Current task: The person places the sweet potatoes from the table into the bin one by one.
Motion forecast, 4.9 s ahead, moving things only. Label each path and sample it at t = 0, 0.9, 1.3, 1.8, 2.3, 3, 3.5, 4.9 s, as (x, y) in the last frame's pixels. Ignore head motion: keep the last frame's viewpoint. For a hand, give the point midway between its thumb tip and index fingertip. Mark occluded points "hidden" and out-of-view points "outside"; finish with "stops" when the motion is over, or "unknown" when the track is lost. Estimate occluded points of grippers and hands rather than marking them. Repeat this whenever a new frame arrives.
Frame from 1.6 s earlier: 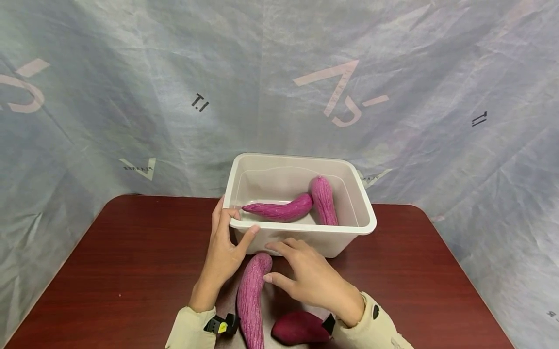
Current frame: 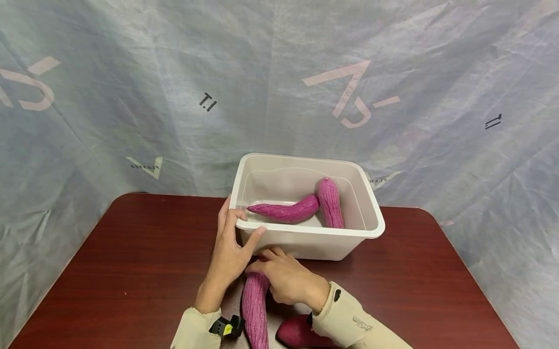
long striped purple sweet potato: (254, 307) (257, 310) (259, 313) (264, 310) (268, 311) (269, 312) (272, 310) (268, 302)
right hand: (261, 279) (263, 290) (264, 298) (270, 293) (274, 292) (276, 291) (279, 292) (275, 277)

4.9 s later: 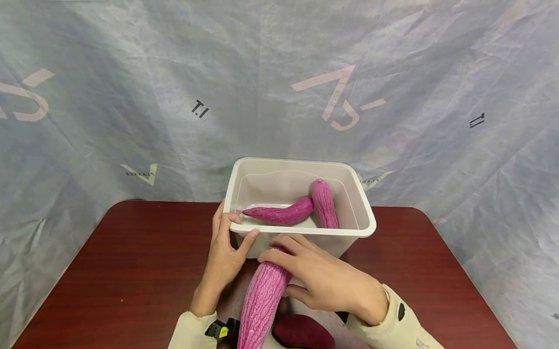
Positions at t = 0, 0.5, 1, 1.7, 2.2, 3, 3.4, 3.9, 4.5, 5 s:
long striped purple sweet potato: (261, 302) (264, 302) (261, 285) (264, 265) (270, 238) (280, 214) (285, 206) (287, 198) (285, 201) hidden
right hand: (269, 277) (270, 278) (272, 261) (277, 239) (287, 219) (300, 202) (307, 197) (313, 192) (305, 199) (304, 202)

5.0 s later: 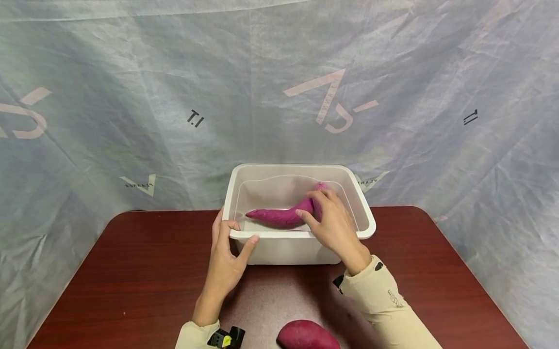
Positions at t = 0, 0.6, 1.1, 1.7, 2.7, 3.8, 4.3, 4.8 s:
right hand: (302, 205) (305, 215) (307, 242) (302, 276) (289, 319) (297, 340) (300, 344) (300, 345)

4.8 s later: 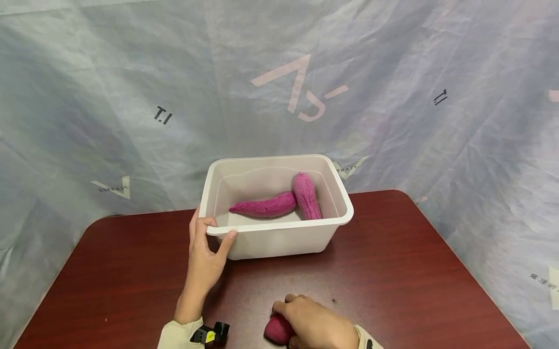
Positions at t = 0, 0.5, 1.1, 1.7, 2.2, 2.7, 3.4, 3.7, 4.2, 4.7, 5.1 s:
short dark red sweet potato: (282, 330) (280, 331) (278, 329) (274, 320) (264, 299) (258, 280) (247, 261) (247, 256) (245, 232) (237, 209) (241, 202)
right hand: (284, 336) (282, 336) (281, 334) (277, 327) (267, 298) (260, 276) (250, 260) (251, 254) (248, 228) (243, 207) (246, 201)

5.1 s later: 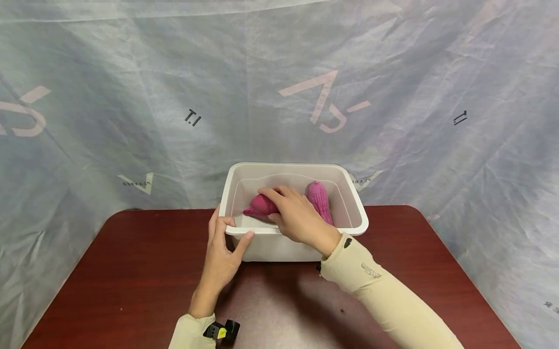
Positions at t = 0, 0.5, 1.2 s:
short dark red sweet potato: (265, 205) (275, 199) hidden
right hand: (265, 204) (276, 199) (280, 203)

